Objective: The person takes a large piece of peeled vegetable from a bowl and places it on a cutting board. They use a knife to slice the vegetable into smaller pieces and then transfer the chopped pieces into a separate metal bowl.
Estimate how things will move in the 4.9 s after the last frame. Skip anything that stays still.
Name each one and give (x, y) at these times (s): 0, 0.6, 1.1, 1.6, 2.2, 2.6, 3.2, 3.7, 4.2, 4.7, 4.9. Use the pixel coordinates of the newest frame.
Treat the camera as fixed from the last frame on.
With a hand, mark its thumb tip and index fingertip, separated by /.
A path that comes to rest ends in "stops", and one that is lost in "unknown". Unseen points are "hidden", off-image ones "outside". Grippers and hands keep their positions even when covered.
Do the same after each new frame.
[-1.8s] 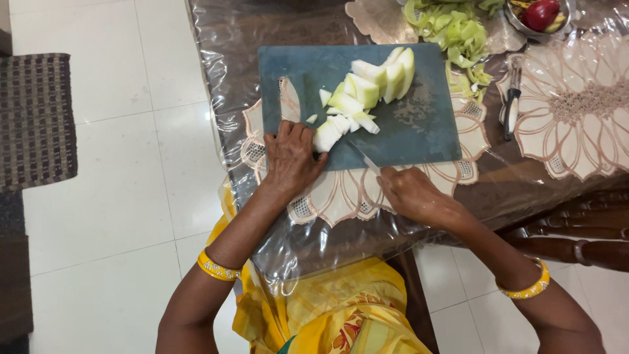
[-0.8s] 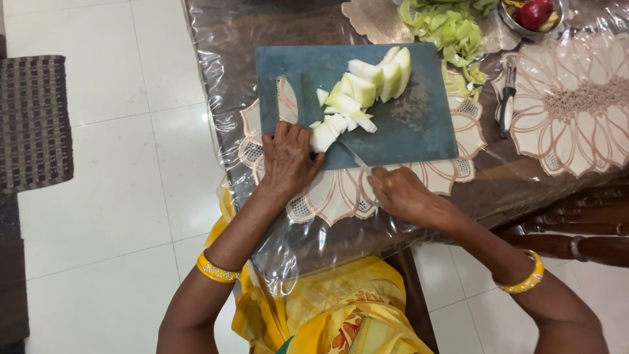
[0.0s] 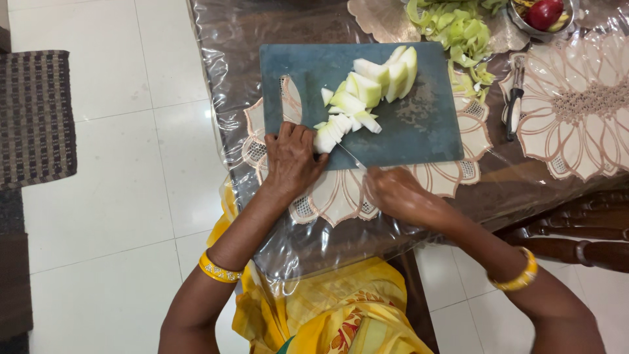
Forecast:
orange-handled knife: (363, 168) (346, 148) (365, 172) (340, 148) (357, 162) (342, 155) (350, 156) (341, 157) (346, 154) (361, 174) (361, 165)
left hand: (325, 157)/(314, 138) (326, 160)/(314, 138) (325, 159)/(314, 140) (325, 159)/(312, 138) (325, 159)/(312, 133) (318, 154)/(314, 147) (315, 152)/(312, 147) stops
right hand: (371, 183)/(377, 184) (347, 159)/(357, 163) (369, 186)/(377, 186) (343, 158)/(352, 162) (358, 173)/(367, 172) (347, 165)/(354, 166) (353, 170)/(362, 169) (345, 170)/(352, 172) (350, 167)/(357, 167) (371, 186)/(377, 188) (366, 180)/(371, 180)

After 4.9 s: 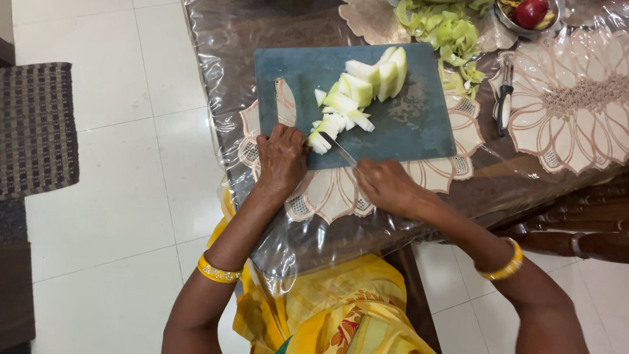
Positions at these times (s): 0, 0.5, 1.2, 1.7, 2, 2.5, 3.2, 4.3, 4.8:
orange-handled knife: (353, 162) (330, 151) (334, 153) (361, 180) (339, 158) (333, 154) (404, 126) hidden (412, 152)
peeled gourd wedge: (357, 90) (357, 90) (357, 90) (357, 90) (357, 90) (357, 90) (357, 90) (349, 82) (373, 91)
peeled gourd wedge: (386, 80) (386, 80) (386, 80) (386, 80) (386, 80) (386, 80) (386, 80) (386, 63) (392, 76)
left hand: (304, 149)/(303, 145) (307, 150)/(305, 148) (308, 149)/(304, 145) (308, 148)/(306, 146) (308, 147)/(305, 146) (309, 147)/(306, 148) (313, 152)/(310, 136) (316, 162)/(316, 104) (321, 160)/(316, 103)
right hand: (358, 176)/(364, 176) (334, 166)/(341, 166) (335, 165)/(345, 167) (368, 191)/(378, 191) (343, 170)/(351, 169) (336, 167)/(344, 168) (403, 136)/(416, 140) (349, 98)/(358, 74) (374, 68)/(388, 50)

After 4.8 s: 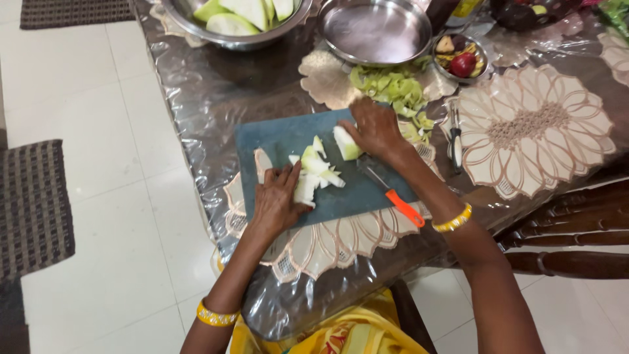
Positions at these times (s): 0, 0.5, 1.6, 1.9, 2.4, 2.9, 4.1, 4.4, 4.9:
shallow steel bowl: (374, 29) (367, 28) (356, 60) stops
bunch of chopped white gourd pieces: (308, 186) (308, 186) (312, 192) (315, 188) (313, 167) (345, 72) (338, 71) stops
bunch of green-edged gourd slices: (313, 162) (313, 162) (313, 162) (313, 162) (313, 162) (313, 162) (312, 180) (303, 190) (306, 196)
peeled gourd wedge: (361, 130) (369, 141) stops
left hand: (308, 212)/(297, 162) (313, 210)/(298, 161) (312, 218)/(302, 170) (306, 205)/(305, 174) (314, 176)/(308, 156) (350, 49)/(333, 31) (292, 172)/(297, 157) (288, 178)/(294, 158) (306, 214)/(304, 190)
right hand: (344, 124)/(354, 108) (348, 70)/(348, 72) (322, 203)/(314, 166) (322, 200)/(315, 171) (316, 178)/(314, 156) (351, 43)/(355, 37) (305, 176)/(309, 153) (309, 196)/(308, 181) (318, 214)/(311, 185)

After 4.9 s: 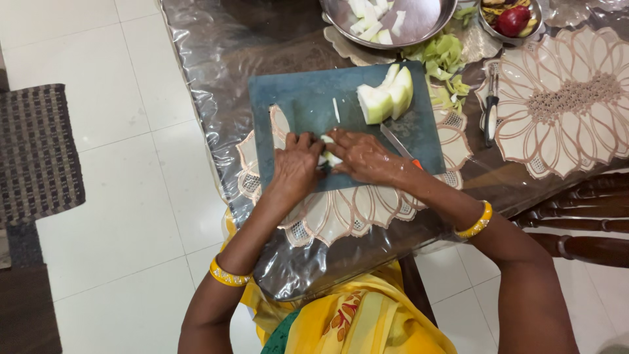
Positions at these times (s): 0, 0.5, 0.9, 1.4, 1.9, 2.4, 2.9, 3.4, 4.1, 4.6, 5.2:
bunch of green-edged gourd slices: (327, 153) (324, 149) (318, 149) (356, 70) (397, 15) stops
peeled gourd wedge: (374, 105) (374, 105) (374, 105) (374, 105) (374, 105) (374, 105) (374, 105) (374, 105) (381, 105) (378, 104) (342, 119)
left hand: (322, 173)/(321, 148) (311, 159)/(316, 151) (309, 156)/(313, 150) (343, 73)/(343, 66) (349, 31)/(343, 2) (302, 106)/(306, 92) (305, 112)/(308, 95) (305, 113)/(307, 98) (366, 119)/(382, 98) (372, 129)/(380, 103) (346, 124)/(338, 109)
right hand: (333, 174)/(328, 144) (338, 161)/(329, 148) (334, 153)/(326, 142) (365, 77)/(362, 64) outside (335, 109)/(329, 104) (343, 158)/(337, 151) (363, 59)/(359, 54) (392, 108)/(397, 92) (386, 110)/(389, 91) (386, 119)/(395, 104)

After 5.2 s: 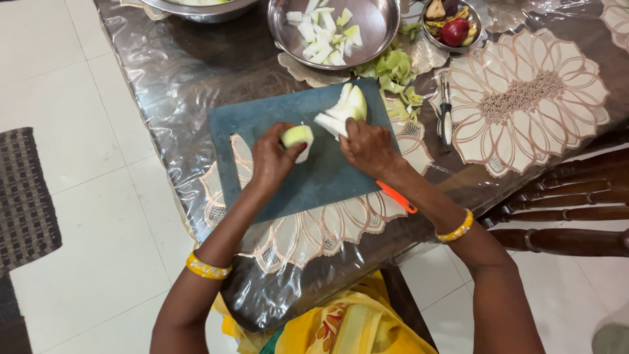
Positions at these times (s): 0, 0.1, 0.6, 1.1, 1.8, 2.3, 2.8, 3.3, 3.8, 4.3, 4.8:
orange-handled knife: (378, 182) (378, 182) (373, 176) (383, 178) (313, 171) (304, 164) (307, 169) (304, 164) (310, 172) (304, 166) (300, 166)
peeled gourd wedge: (298, 141) (290, 152) (280, 164) (284, 162) stops
peeled gourd wedge: (335, 124) (339, 133) (360, 138) stops
left hand: (303, 145)/(294, 131) (294, 148)/(286, 132) (283, 176)/(273, 145) (290, 176)/(273, 148) (284, 177)/(274, 144) (285, 175)/(274, 146) stops
right hand: (342, 136)/(349, 121) (349, 140)/(357, 126) (379, 179)/(384, 168) (392, 183)/(390, 176) (314, 174)/(313, 158) (310, 169)/(307, 151) (327, 179)/(311, 157) (314, 171)/(307, 153) (332, 189)/(315, 162) (313, 173)/(308, 155) (308, 176)/(306, 156)

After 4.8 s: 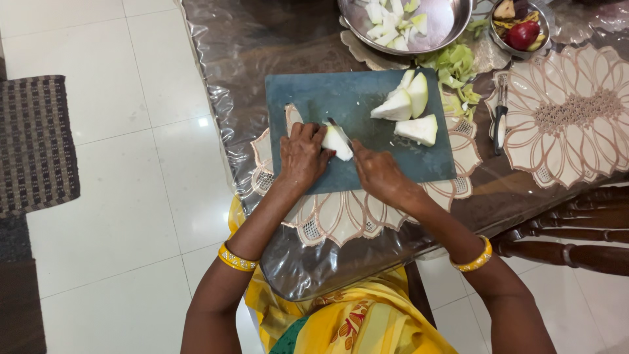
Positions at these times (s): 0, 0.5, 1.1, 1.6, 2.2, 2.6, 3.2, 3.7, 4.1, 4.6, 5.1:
orange-handled knife: (353, 148) (356, 158) (350, 145) (372, 170) (349, 148) (376, 171) (348, 147) (372, 170) (350, 152) stops
right hand: (356, 159)/(357, 139) (374, 182)/(363, 151) (357, 158)/(354, 138) (386, 189)/(376, 164) (362, 163)/(352, 137) (388, 188)/(379, 166) (360, 163)/(351, 137) (382, 187)/(377, 165) (354, 161)/(351, 145) (352, 162)/(350, 146) (350, 161)/(348, 141)

